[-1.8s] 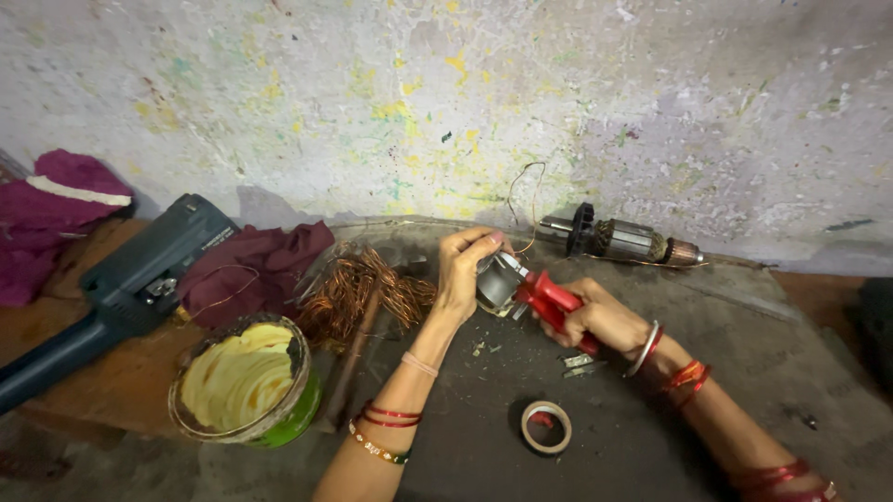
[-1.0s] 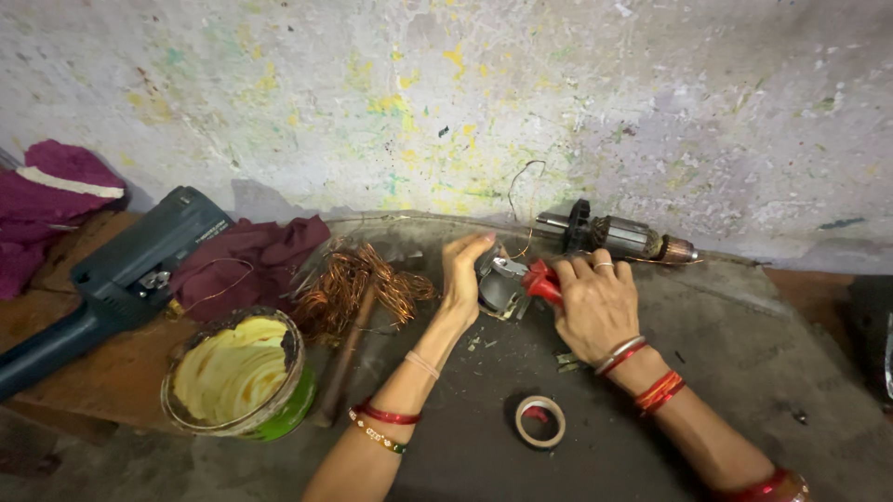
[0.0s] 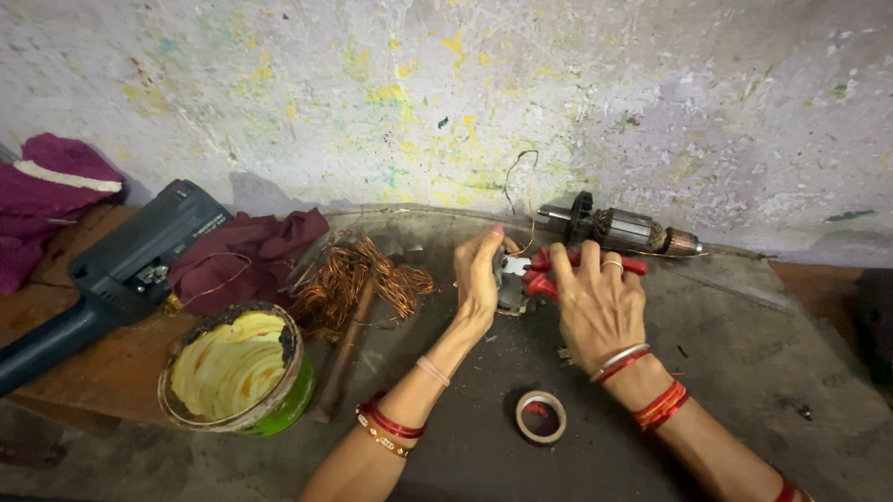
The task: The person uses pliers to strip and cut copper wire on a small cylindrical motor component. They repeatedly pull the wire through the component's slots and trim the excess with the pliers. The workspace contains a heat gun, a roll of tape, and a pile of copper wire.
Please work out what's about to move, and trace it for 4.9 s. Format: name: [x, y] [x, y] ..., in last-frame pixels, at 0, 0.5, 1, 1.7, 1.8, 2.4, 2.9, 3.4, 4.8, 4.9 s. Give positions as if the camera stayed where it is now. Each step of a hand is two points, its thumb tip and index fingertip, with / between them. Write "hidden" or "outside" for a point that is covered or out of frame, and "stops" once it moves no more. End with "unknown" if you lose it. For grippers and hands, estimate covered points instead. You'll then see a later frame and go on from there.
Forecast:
red-handled pliers: [554, 272] [555, 283] [556, 291] [549, 289] [549, 287] [552, 279] [552, 290] [544, 287] [547, 298] [544, 297]
thin copper wire strand: [526, 202] [526, 202] [526, 202] [526, 202] [526, 202] [526, 202] [526, 202] [526, 202] [550, 215] [550, 215]
left hand: [494, 227]/[513, 252] [484, 223]/[507, 243] [482, 225]/[498, 238] [474, 227]/[491, 233] [474, 229]/[491, 233] [480, 231]/[500, 238] stops
right hand: [576, 288]/[563, 244] [567, 305]/[562, 264] [573, 311]/[560, 281] [566, 294]/[558, 269] [576, 303]/[558, 261] [573, 292]/[563, 254] [577, 305]/[555, 271] [573, 302]/[558, 273] [564, 308]/[557, 297] [565, 308]/[549, 286]

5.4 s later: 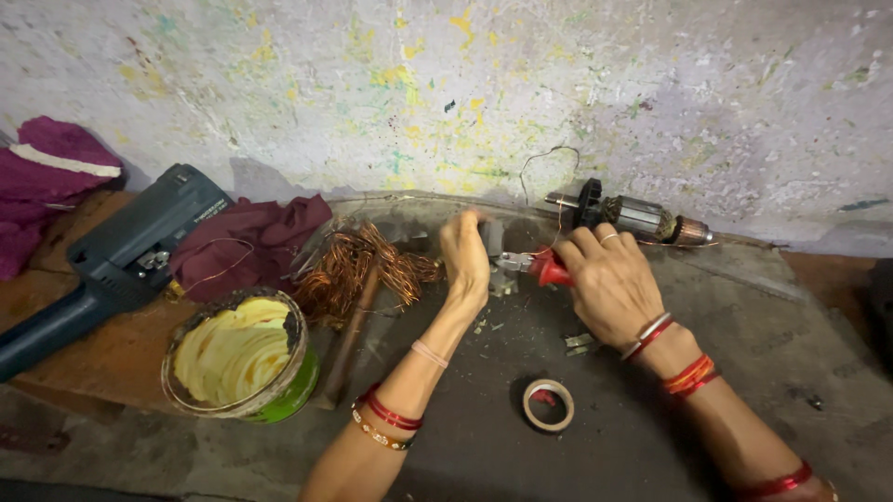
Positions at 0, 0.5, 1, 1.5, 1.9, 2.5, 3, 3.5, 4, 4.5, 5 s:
red-handled pliers: [557, 269] [573, 271] [593, 302] stops
small curved metal motor component: [497, 259] [493, 266] [493, 267] [500, 266] [502, 268] [487, 259] [475, 256] [442, 232] [458, 255] [463, 256] [479, 268]
thin copper wire strand: [561, 204] [547, 202] [547, 202] [555, 210] [563, 215] [518, 219] [555, 220] [567, 224] [624, 205] [622, 190] [622, 190]
left hand: [471, 216]/[488, 226] [461, 215]/[477, 221] [461, 213]/[479, 221] [488, 213]/[492, 224] [513, 224]/[512, 224] [496, 222]/[500, 221] [465, 209]/[459, 220] [413, 194]/[409, 203] [444, 205]/[439, 217] [441, 203]/[438, 220] [468, 214]/[466, 233]
right hand: [579, 282]/[561, 249] [610, 265]/[581, 241] [568, 242]/[558, 234] [555, 240]/[533, 239] [568, 230]/[548, 242] [530, 246]/[520, 270] [574, 238]/[563, 258] [583, 233]/[570, 252] [626, 215]/[611, 215] [514, 292]/[524, 257] [517, 307]/[518, 277]

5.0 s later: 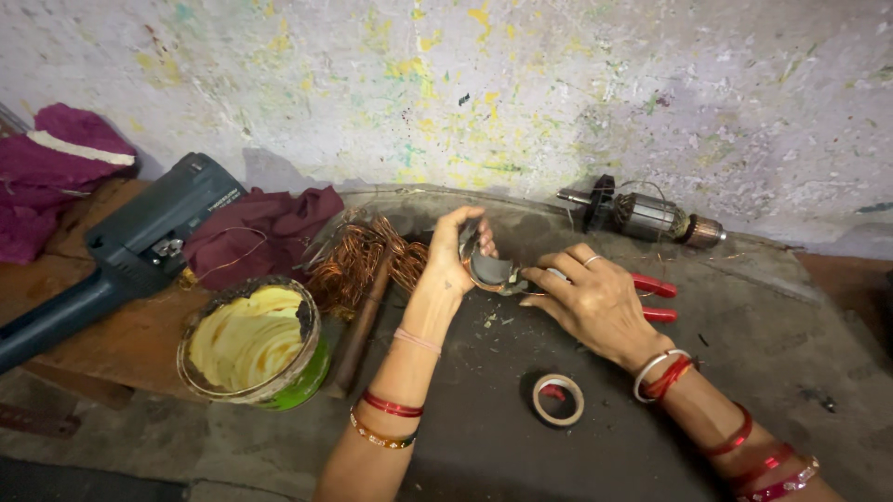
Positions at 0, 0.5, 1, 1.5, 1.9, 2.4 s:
small curved metal motor component: [487, 264] [506, 252] [521, 246] [518, 244] [508, 219] [496, 213]
thin copper wire strand: [638, 185] [543, 271] [550, 265] [549, 258] [545, 252] [540, 255]
left hand: [477, 208]/[475, 228] [472, 182]/[511, 191] [536, 272]/[530, 196] [537, 277]/[524, 206] [512, 233]/[490, 182] [503, 212]/[477, 183]
right hand: [527, 301]/[528, 272] [538, 279]/[545, 273] [551, 266]/[547, 258] [554, 260]/[560, 252] [558, 256]/[566, 256] [556, 265]/[573, 273]

